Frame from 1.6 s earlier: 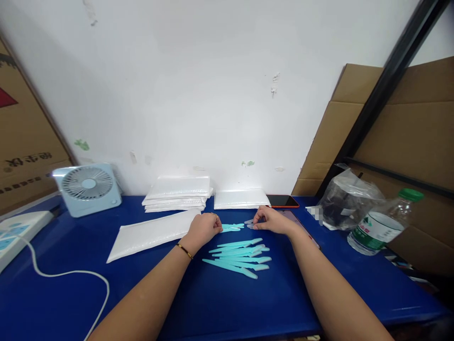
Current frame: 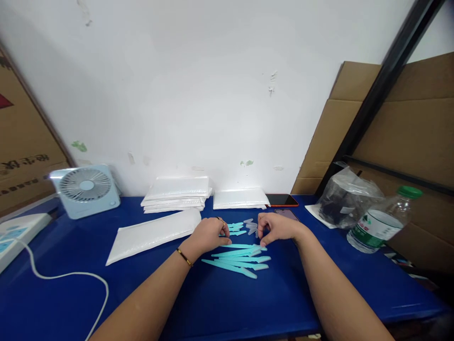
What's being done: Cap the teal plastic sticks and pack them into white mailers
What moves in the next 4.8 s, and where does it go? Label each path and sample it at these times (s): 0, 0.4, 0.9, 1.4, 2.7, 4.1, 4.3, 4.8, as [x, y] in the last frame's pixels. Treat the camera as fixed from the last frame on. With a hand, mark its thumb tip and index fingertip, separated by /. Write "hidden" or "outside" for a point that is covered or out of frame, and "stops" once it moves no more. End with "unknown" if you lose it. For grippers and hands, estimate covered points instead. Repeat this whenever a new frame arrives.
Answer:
teal plastic stick: hidden hidden hidden hidden hidden hidden [228, 226] [227, 217]
clear plastic cap: hidden hidden hidden hidden hidden [247, 234] [251, 214] [248, 212]
left hand: [231, 242]/[227, 238] [229, 237]/[225, 240] [232, 245]/[228, 245] [232, 251]/[227, 244] [229, 250]/[226, 245] [229, 240]/[226, 243] [226, 227]/[224, 232] [223, 219]/[221, 223]
right hand: [262, 246]/[260, 238] [258, 238]/[259, 235] [261, 251]/[261, 246] [257, 252]/[256, 244] [258, 234]/[260, 230] [247, 236]/[245, 235] [255, 216]/[252, 214] [254, 209]/[253, 212]

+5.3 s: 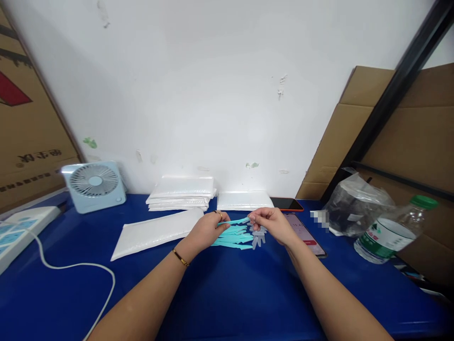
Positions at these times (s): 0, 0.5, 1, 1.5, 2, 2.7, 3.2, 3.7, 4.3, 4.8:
teal plastic stick: hidden hidden [240, 238] [233, 232] [235, 227] [232, 229] [232, 229] [232, 229] [232, 229] hidden
teal plastic stick: hidden hidden hidden [235, 240] [235, 240] [235, 240] [235, 240] [236, 236] [236, 233] [235, 228]
bunch of teal plastic sticks: [233, 238] [239, 237] [247, 252] stops
clear plastic cap: hidden hidden hidden hidden hidden hidden hidden [256, 235] [255, 232] [245, 227]
left hand: [229, 224]/[229, 227] [238, 244]/[235, 225] [236, 242]/[234, 246] [224, 231]/[224, 233] [227, 227]/[227, 230] unknown
right hand: [253, 216]/[250, 218] [257, 213]/[256, 213] [255, 223]/[253, 222] [257, 225]/[256, 226] [249, 227]/[248, 228] [253, 216]/[250, 215] [250, 222]/[248, 222] [261, 233]/[256, 233] [258, 231]/[255, 231] [247, 227]/[244, 228]

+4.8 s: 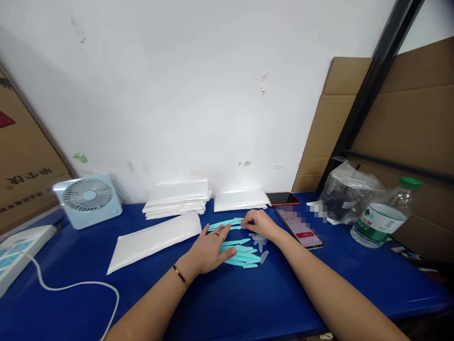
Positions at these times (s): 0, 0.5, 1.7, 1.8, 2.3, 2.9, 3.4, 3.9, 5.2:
teal plastic stick: [236, 242] [236, 242] [233, 228] [234, 227] hidden hidden hidden hidden hidden
teal plastic stick: hidden hidden [234, 241] [234, 241] [233, 233] [232, 233] [231, 232] [232, 228] hidden
clear plastic cap: hidden [251, 235] [243, 227] hidden hidden hidden hidden hidden hidden
clear plastic cap: hidden hidden hidden hidden [254, 235] [245, 227] [241, 227] hidden hidden
left hand: [235, 250]/[234, 225] [239, 262]/[237, 248] [234, 255]/[233, 229] [233, 256]/[234, 229] [233, 258]/[234, 235] [221, 248]/[230, 237] [218, 240]/[230, 240] [222, 235]/[228, 229] [221, 238]/[222, 239]
right hand: [244, 226]/[241, 227] [256, 236]/[254, 235] [248, 227]/[246, 228] [252, 229]/[249, 228] [258, 236]/[255, 236] [250, 226]/[245, 228] [247, 225]/[241, 228] [251, 221]/[245, 222] [267, 218]/[264, 220]

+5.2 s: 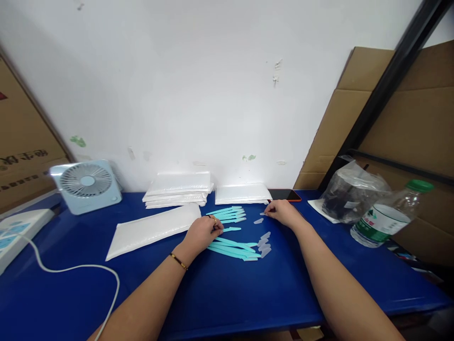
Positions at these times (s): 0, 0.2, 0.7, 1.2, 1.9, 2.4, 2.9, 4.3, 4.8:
clear plastic cap: [258, 221] [258, 221] [258, 221] [252, 219] [245, 226] hidden hidden hidden hidden
left hand: [222, 230]/[222, 232] [222, 230]/[222, 231] [222, 230]/[223, 231] [222, 231]/[222, 231] [222, 230]/[223, 231] [225, 229]/[229, 223] [224, 229]/[225, 229] [223, 230]/[223, 234] [225, 233]/[225, 234]
right hand: [268, 213]/[265, 215] [261, 210]/[258, 213] [260, 210]/[256, 211] [259, 217]/[255, 219] [249, 226]/[249, 227] [256, 229]/[257, 229] [245, 229]/[246, 230] [261, 219]/[255, 219] [259, 224]/[260, 223]

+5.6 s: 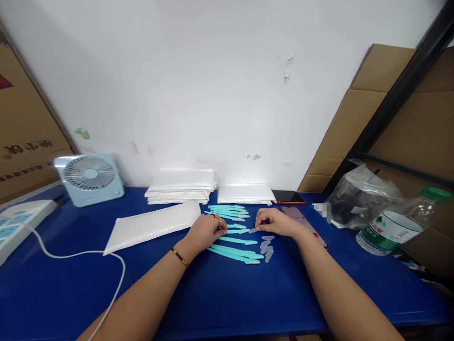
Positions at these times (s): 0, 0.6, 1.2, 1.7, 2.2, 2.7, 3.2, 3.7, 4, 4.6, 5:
teal plastic stick: [238, 241] [238, 241] [236, 233] [235, 233] [233, 229] [235, 226] hidden hidden hidden hidden hidden
teal plastic stick: hidden hidden [235, 250] [235, 250] [235, 250] [235, 249] [236, 239] [236, 238] [234, 232] stops
teal plastic stick: hidden hidden hidden hidden [239, 253] [239, 253] [236, 243] stops
clear plastic cap: hidden hidden [264, 223] [265, 232] [244, 228] hidden hidden hidden hidden hidden hidden
clear plastic cap: hidden hidden hidden hidden [265, 245] [263, 242] [258, 235] [256, 236] [247, 231] hidden hidden
clear plastic cap: hidden hidden hidden hidden hidden [265, 250] [265, 250] [265, 250] [265, 250] [263, 240] [259, 238]
left hand: [226, 231]/[226, 233] [226, 229]/[226, 230] [228, 234]/[227, 235] [227, 233]/[226, 234] [225, 228]/[224, 230] [230, 244]/[227, 241] [230, 240]/[225, 239] [229, 237]/[224, 238] [227, 232]/[223, 234] [230, 243]/[227, 241] [230, 242]/[227, 242]
right hand: [258, 230]/[257, 231] [248, 227]/[247, 228] [261, 229]/[260, 228] [263, 233]/[261, 231] [244, 229]/[246, 229] [266, 243]/[263, 239] [262, 237]/[262, 235] [261, 238]/[260, 236] [249, 231]/[249, 232] [258, 235]/[257, 234] [264, 242]/[263, 237]

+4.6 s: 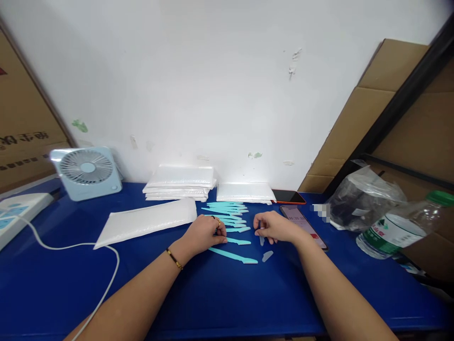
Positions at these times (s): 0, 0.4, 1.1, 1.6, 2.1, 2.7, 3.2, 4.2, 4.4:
teal plastic stick: [234, 241] [234, 242] [233, 234] [233, 230] [233, 230] [233, 230] [233, 230] hidden hidden
teal plastic stick: [232, 256] [232, 256] [232, 256] [234, 257] [237, 246] [237, 246] [235, 245] hidden hidden
bunch of teal plastic sticks: [228, 214] [228, 214] [228, 214] [228, 214] [228, 214] [228, 214] [228, 214] [231, 217] [234, 223]
clear plastic cap: [262, 240] [257, 237] [245, 234] hidden hidden hidden hidden hidden hidden
clear plastic cap: [267, 256] [267, 256] [267, 256] [267, 256] [252, 249] [256, 247] [252, 244] hidden hidden
left hand: [228, 242]/[225, 240] [228, 241]/[225, 240] [228, 236]/[224, 236] [230, 257]/[228, 247] [230, 249]/[225, 246] [227, 248]/[223, 246] [227, 247]/[222, 245] [232, 230]/[222, 201] [233, 232]/[226, 217]
right hand: [257, 235]/[256, 233] [263, 242]/[262, 237] [247, 235]/[246, 234] [275, 261]/[266, 249] [260, 250]/[259, 248] [262, 250]/[263, 249] [258, 248]/[256, 243] [237, 236]/[236, 202] [235, 237]/[235, 216]

